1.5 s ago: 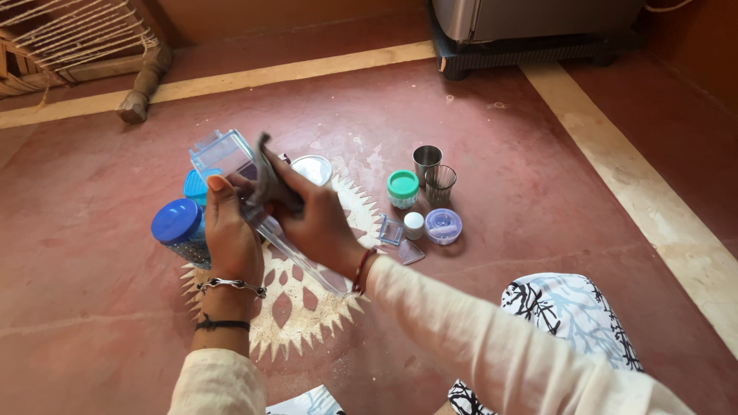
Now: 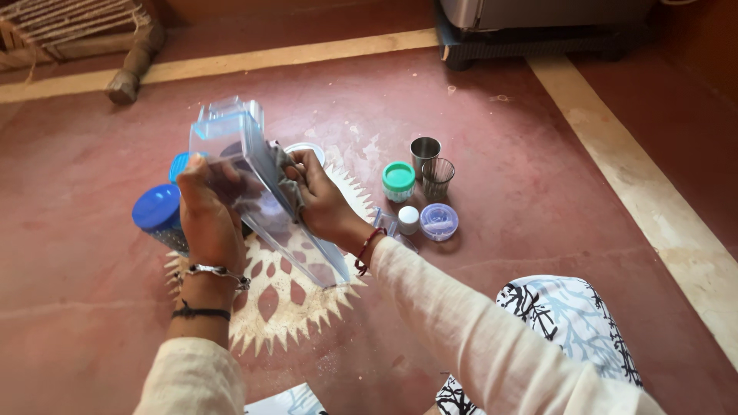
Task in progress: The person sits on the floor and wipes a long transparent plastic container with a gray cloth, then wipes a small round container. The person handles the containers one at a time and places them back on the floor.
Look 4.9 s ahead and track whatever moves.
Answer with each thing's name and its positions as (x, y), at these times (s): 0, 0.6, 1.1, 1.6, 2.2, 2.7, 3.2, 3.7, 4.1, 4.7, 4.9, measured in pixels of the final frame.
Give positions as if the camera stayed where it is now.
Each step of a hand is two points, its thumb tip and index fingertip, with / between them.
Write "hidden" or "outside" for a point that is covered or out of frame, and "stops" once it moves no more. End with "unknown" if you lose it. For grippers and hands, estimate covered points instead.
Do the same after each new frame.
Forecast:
long transparent plastic container: (263, 198) (262, 198) (259, 195) (263, 212) (237, 211) (237, 214) (216, 241) (235, 238) (302, 245) (339, 247) (347, 235)
gray cloth: (285, 179) (312, 226) (312, 229) (313, 246) (281, 271) (260, 275) (291, 318) (285, 302) (314, 279) (350, 263) (357, 256)
left hand: (190, 157)/(230, 173) (177, 160)/(223, 180) (275, 238)/(289, 241) (270, 245)/(285, 253) (265, 255)/(272, 252) (266, 251)/(273, 252) (224, 262)/(239, 267) (252, 260)/(270, 259) (298, 256)/(320, 244) (344, 265)/(353, 253) (351, 263)/(360, 251)
right hand: (284, 174)/(281, 165) (322, 220)/(312, 208) (318, 223)/(312, 211) (319, 244)/(318, 237) (305, 282)/(295, 243) (283, 283)/(271, 240) (314, 330)/(297, 287) (283, 330)/(284, 255) (315, 291)/(326, 240) (351, 269)/(358, 238) (358, 262)/(366, 233)

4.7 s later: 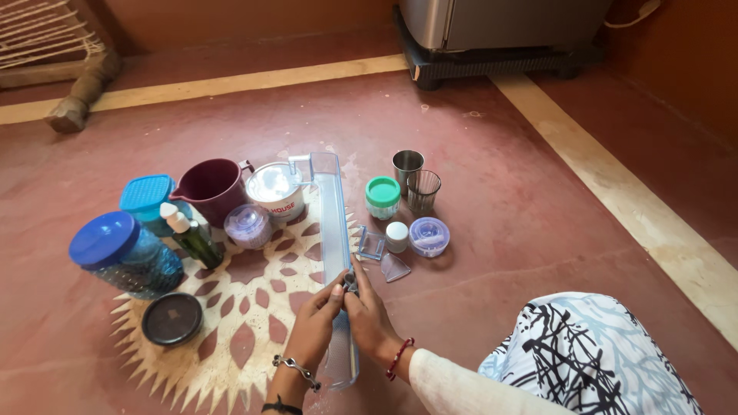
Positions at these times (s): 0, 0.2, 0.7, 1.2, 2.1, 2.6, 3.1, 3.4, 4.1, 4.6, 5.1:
long transparent plastic container: (334, 265) (343, 253) (343, 234) (346, 228) (354, 227) stops
gray cloth: (349, 282) (356, 276) (353, 253) (365, 261) (423, 307) stops
left hand: (339, 287)/(347, 273) (347, 284)/(355, 270) (342, 264)/(349, 256) (341, 253)/(351, 246) (402, 283)/(404, 269) (391, 278)/(383, 271) (384, 245)/(376, 234) (357, 232)/(357, 232) (332, 263)/(335, 267) (335, 239)/(331, 254) (382, 250)/(365, 227)
right hand: (349, 290)/(354, 255) (356, 282)/(361, 249) (352, 258)/(360, 232) (358, 262)/(361, 245) (418, 280)/(408, 267) (417, 265)/(411, 257) (405, 249)/(393, 242) (392, 248)/(376, 229) (380, 260)/(366, 249) (390, 257)/(379, 253) (397, 255)/(391, 251)

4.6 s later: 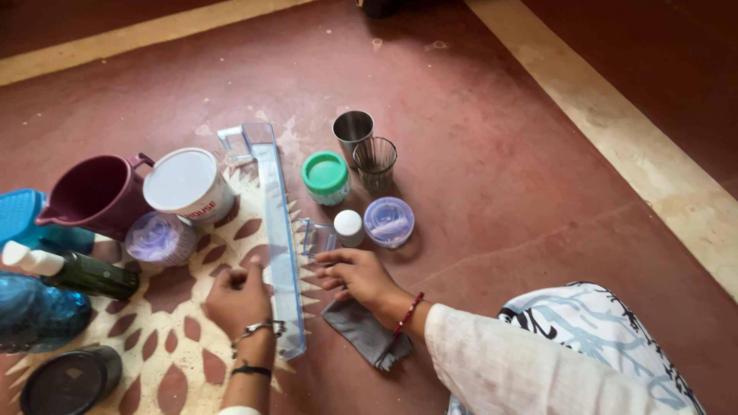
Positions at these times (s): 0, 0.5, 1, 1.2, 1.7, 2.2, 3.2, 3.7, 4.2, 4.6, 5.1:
long transparent plastic container: (279, 236) (279, 236) (279, 236) (279, 236) (279, 236) (279, 236) (274, 228) (283, 228) (302, 214) (302, 216) (310, 228)
square clear plastic divider: (319, 239) (323, 235) (323, 241) (318, 240) (261, 236) (269, 246) (271, 242) (280, 237) (299, 219) (300, 221) (304, 229)
left hand: (254, 255)/(254, 274) (328, 249)/(302, 223) (331, 251)/(301, 237) (321, 246)/(295, 232) (251, 253)/(238, 240) (262, 259)/(249, 251) (296, 271)/(286, 256) (306, 271)/(295, 248) (318, 257)/(309, 233) (320, 262)/(308, 239) (366, 308)/(361, 279)
right hand: (330, 268)/(318, 261) (341, 261)/(337, 251) (339, 270)/(341, 247) (338, 272)/(340, 246) (303, 296)/(288, 245) (306, 292)/(288, 253) (313, 309)/(295, 270) (325, 303)/(307, 270) (335, 282)/(322, 255) (341, 276)/(322, 258) (361, 279)/(346, 265)

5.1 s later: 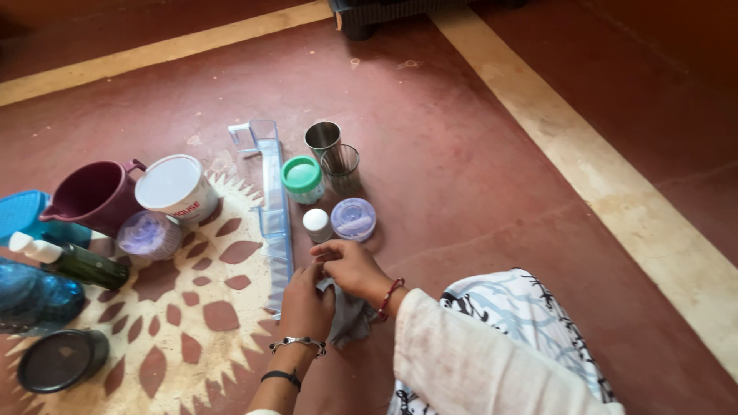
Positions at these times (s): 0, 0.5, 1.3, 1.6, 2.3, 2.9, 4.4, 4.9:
long transparent plastic container: (274, 219) (274, 219) (274, 219) (274, 219) (285, 217) (282, 219) (336, 100) (397, 122)
gray cloth: (349, 317) (348, 326) (325, 368) (322, 342) stops
square clear plastic divider: (271, 222) (271, 222) (271, 222) (271, 222) (282, 218) (280, 219) (331, 110) (392, 129)
left hand: (328, 289)/(324, 264) (344, 311)/(327, 280) (316, 324)/(309, 332) (299, 295)/(289, 284) (312, 296)/(304, 288) (292, 301)/(272, 282) (370, 196)/(353, 183) (421, 201)/(408, 191)
right hand: (325, 265)/(313, 253) (334, 289)/(328, 276) (323, 304)/(312, 297) (318, 302)/(307, 289) (300, 280)/(302, 262) (302, 294)/(302, 260) (390, 177)/(381, 153) (430, 180)/(425, 162)

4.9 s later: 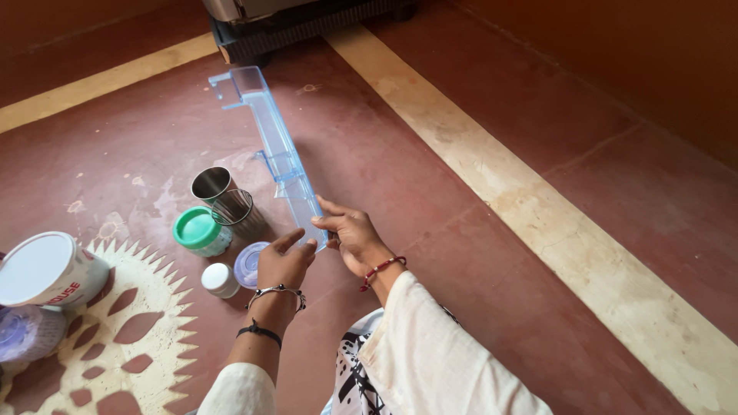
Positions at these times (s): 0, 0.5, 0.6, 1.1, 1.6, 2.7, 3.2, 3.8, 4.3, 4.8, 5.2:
long transparent plastic container: (281, 158) (282, 193) (283, 194) (278, 200) (273, 206) (261, 206) stops
square clear plastic divider: (279, 165) (280, 196) (281, 198) (278, 206) (272, 209) (261, 216) stops
small white-lidded jar: (219, 279) (219, 279) (219, 279) (221, 275) (225, 278) (192, 297) stops
small round purple container: (250, 265) (250, 265) (250, 265) (250, 265) (250, 265) (251, 274) (235, 296) stops
green-lidded jar: (201, 232) (201, 232) (201, 232) (201, 232) (201, 232) (201, 232) (201, 232) (181, 225) (160, 243) (157, 250) (157, 250)
ribbed drinking glass: (240, 214) (240, 214) (240, 214) (240, 214) (240, 214) (240, 214) (240, 214) (220, 214) (205, 238) (203, 247) (206, 248)
left hand: (313, 242)/(303, 231) (314, 264)/(304, 250) (301, 267)/(296, 257) (234, 286)/(218, 249) (221, 287)/(227, 256) (224, 289)/(232, 253) (198, 274)/(202, 254) (182, 237)/(190, 220) (165, 251)/(173, 236) (153, 235)/(159, 217) (215, 211)/(229, 199)
right hand: (315, 220)/(313, 199) (317, 237)/(313, 219) (319, 239)/(315, 221) (325, 251)/(318, 234) (317, 263)/(308, 245) (258, 262)/(244, 247) (236, 249)/(221, 236) (224, 233)/(207, 215) (213, 244)/(197, 239) (219, 226)/(201, 218) (240, 201)/(221, 186)

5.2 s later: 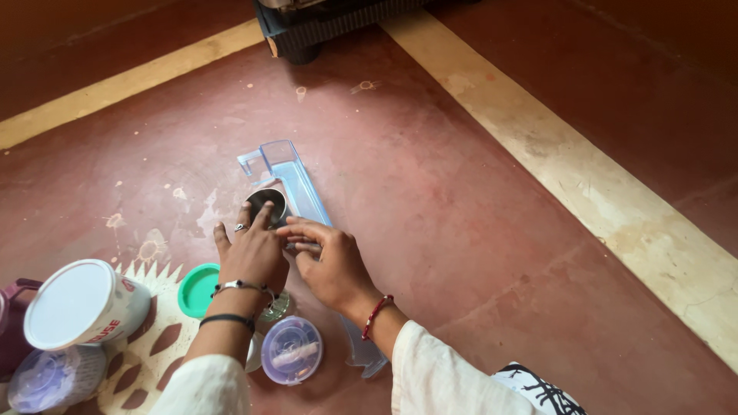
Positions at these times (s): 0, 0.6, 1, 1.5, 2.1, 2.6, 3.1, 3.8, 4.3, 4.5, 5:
long transparent plastic container: (311, 219) (311, 219) (311, 219) (315, 255) (304, 269) (301, 270) (298, 290) stops
gray cloth: outside outside outside outside outside outside outside outside outside outside (261, 404)
square clear plastic divider: (319, 250) (319, 250) (319, 250) (311, 256) (300, 274) (296, 274) (299, 292) stops
steel tumbler: (268, 212) (225, 233) (216, 239) stops
left hand: (270, 252)/(285, 235) (237, 256)/(259, 250) (252, 236)/(265, 226) (330, 301)/(329, 265) (327, 320)/(330, 285) (312, 301)/(312, 278) (243, 357)/(242, 340) outside outside outside outside
right hand: (303, 250)/(282, 231) (311, 251)/(290, 233) (325, 240)/(312, 223) (337, 288)/(337, 241) (336, 307)/(325, 256) (326, 287)/(310, 259) (264, 375)/(230, 352) outside outside outside outside

